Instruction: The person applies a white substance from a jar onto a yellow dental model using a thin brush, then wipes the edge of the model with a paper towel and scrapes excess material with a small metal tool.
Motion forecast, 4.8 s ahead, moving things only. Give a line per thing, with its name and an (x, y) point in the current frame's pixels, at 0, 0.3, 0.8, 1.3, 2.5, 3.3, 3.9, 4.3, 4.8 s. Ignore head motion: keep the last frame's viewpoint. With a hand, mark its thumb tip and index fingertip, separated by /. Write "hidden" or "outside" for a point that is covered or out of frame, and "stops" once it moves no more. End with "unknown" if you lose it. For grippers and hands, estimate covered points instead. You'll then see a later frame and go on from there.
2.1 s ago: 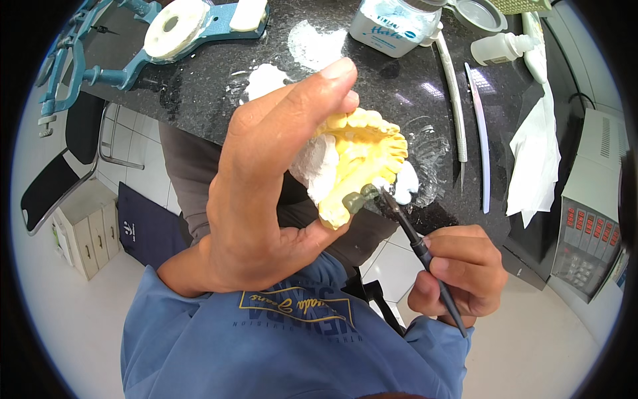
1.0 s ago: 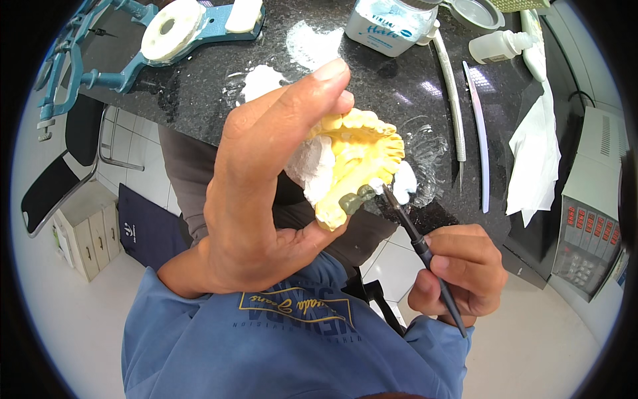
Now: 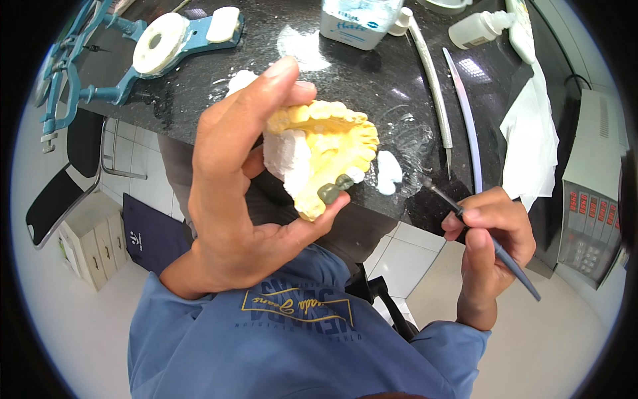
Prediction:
yellow dental model with white plaster base: (317, 152) (314, 150) (315, 149) (336, 105) (302, 95) (293, 93) (295, 91) (297, 92) (298, 96)
thin dark-handled brush: (478, 232) (470, 233) (462, 231) (427, 232) (420, 235) stops
left hand: (328, 190)/(274, 54) (333, 197)/(254, 45) (337, 198)/(246, 47) (318, 172)/(294, 68) (357, 190)/(384, 98) (337, 186)/(354, 96) (334, 188)/(348, 100) (353, 196)/(375, 104) (355, 197)/(377, 98)
right hand: (464, 231)/(472, 211) (451, 225)/(464, 213) (445, 229)/(462, 212) (413, 247)/(445, 237) (398, 231)/(421, 219) (395, 230)/(418, 219) (396, 229)/(422, 216) (399, 232)/(427, 218) (402, 234)/(428, 219)

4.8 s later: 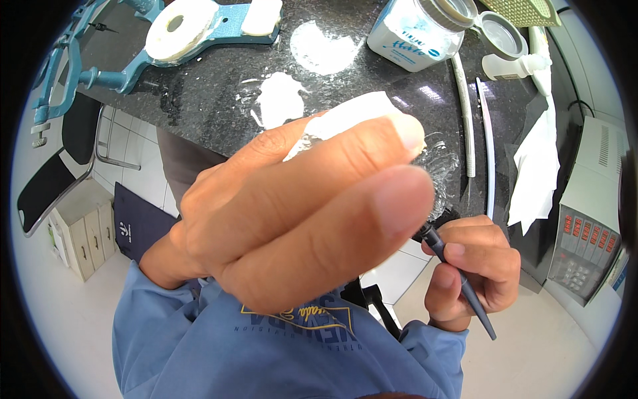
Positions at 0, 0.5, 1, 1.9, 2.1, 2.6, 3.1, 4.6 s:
yellow dental model with white plaster base: (349, 114) (354, 129) (347, 101) (352, 159) (356, 158) (362, 161) (411, 153) (412, 166)
thin dark-handled brush: (444, 254) (456, 278) (470, 239) (482, 255) (480, 256) (483, 258) (455, 266) (449, 265)
left hand: (391, 223)/(438, 135) (390, 225)/(453, 136) (362, 211)/(431, 121) (359, 215)/(283, 56) (364, 216)/(295, 56) (357, 216)/(335, 71) (378, 207)/(414, 166) (373, 210)/(418, 188)
right hand: (423, 256)/(453, 245) (420, 254)/(452, 243) (452, 268)/(487, 241) (468, 241)/(479, 233) (459, 244)/(474, 236) (459, 253)/(478, 238) (437, 269)/(464, 268) (432, 263)/(454, 262)

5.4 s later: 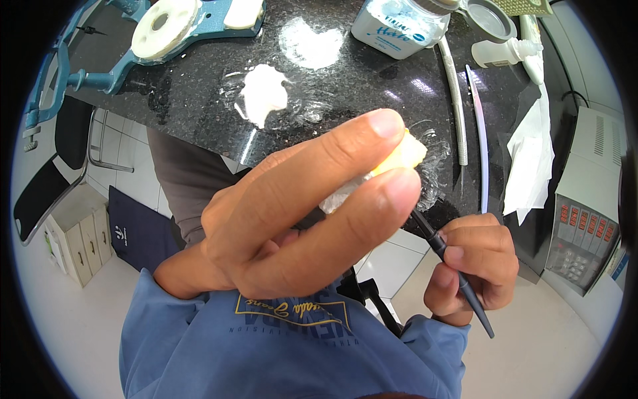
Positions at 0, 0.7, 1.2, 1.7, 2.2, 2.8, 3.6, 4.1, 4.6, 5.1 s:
yellow dental model with white plaster base: (400, 156) (401, 160) (235, 156) (168, 160) (161, 155) (158, 140) (309, 134) (317, 160) stops
thin dark-handled brush: (446, 255) (454, 259) hidden hidden hidden hidden (433, 249) (436, 251) (439, 250) (441, 247)
left hand: (366, 203)/(405, 175) (358, 189)/(407, 185) (282, 222)/(162, 104) (210, 219)/(128, 120) (202, 205)/(121, 119) (204, 202)/(120, 85) (307, 183)/(272, 141) (310, 174)/(287, 193) (307, 178)/(288, 207) (304, 180)/(296, 200)
right hand: (425, 254)/(450, 253) (441, 266)/(466, 253) unknown

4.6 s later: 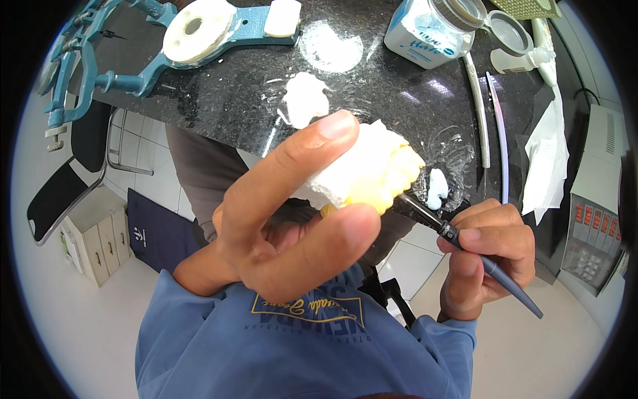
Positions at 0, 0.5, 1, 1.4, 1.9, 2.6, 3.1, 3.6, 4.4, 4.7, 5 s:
yellow dental model with white plaster base: (367, 168) (364, 166) (367, 163) (341, 115) (369, 145) (363, 136) (348, 122) (343, 118) (337, 116) (347, 132) (358, 148)
thin dark-handled brush: (468, 246) (469, 243) (472, 245) (494, 229) (487, 228) (483, 234) (480, 237) (478, 238) (472, 242) (473, 245) (466, 251)
left hand: (345, 181)/(357, 207) (343, 183)/(369, 200) (358, 182)/(377, 182) (362, 176)/(379, 110) (364, 192)/(388, 136) (372, 192)/(389, 118) (373, 189)/(381, 113) (381, 191)/(380, 102) (380, 195)/(372, 97) (377, 197)/(373, 110) (374, 197)/(382, 119)
right hand: (448, 244)/(466, 231) (451, 242)/(469, 227) (457, 247)/(477, 230) (500, 254)/(506, 214) (470, 226)/(480, 203) (470, 241)/(484, 211) (471, 249)/(487, 218) (471, 246)/(480, 220) (466, 255)/(475, 229) (469, 256)/(480, 235) (448, 245)/(464, 232)

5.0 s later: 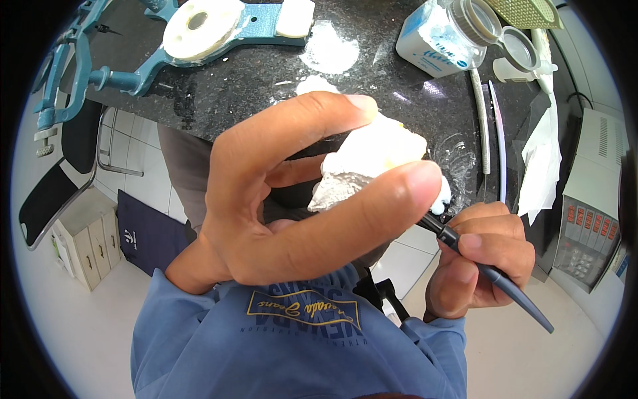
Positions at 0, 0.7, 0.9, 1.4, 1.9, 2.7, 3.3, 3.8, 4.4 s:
yellow dental model with white plaster base: (369, 156) (374, 163) (369, 166) (350, 165) (339, 162) (382, 169) (380, 162) (387, 178) (388, 179)
thin dark-handled brush: (471, 255) (474, 252) (487, 245) (481, 230) (465, 262) (495, 247) (493, 249) (471, 268) (458, 263)
left hand: (379, 203)/(402, 130) (369, 198)/(407, 167) (368, 204)/(402, 183) (357, 188)/(356, 183) (358, 222)/(292, 67) (410, 225)/(304, 65) (412, 223)/(319, 69) (386, 222)/(353, 75) (395, 227)/(356, 82)
right hand: (453, 250)/(468, 237) (457, 248)/(475, 232) (478, 252)/(490, 226) (480, 240)/(493, 210) (449, 287)/(484, 269) (480, 234)/(489, 228) (475, 234)/(485, 230) (458, 273)/(478, 271) (440, 267)/(471, 267)

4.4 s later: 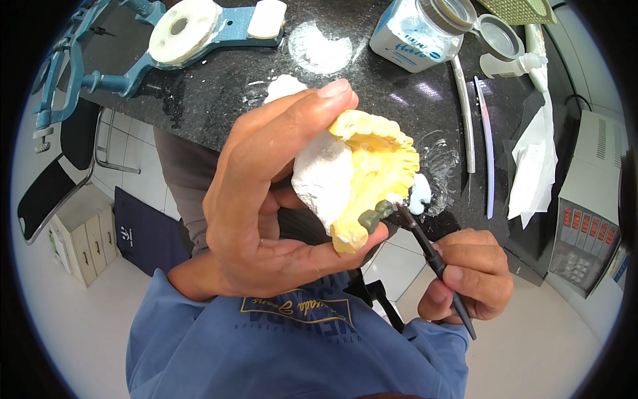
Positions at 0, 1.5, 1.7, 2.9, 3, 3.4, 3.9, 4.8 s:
yellow dental model with white plaster base: (356, 176) hidden (355, 177) (354, 176) (354, 176) (356, 178) (360, 143) (360, 150)
thin dark-handled brush: (438, 265) (439, 265) (441, 266) (439, 265) (439, 265) (442, 268) (454, 260) (451, 255)

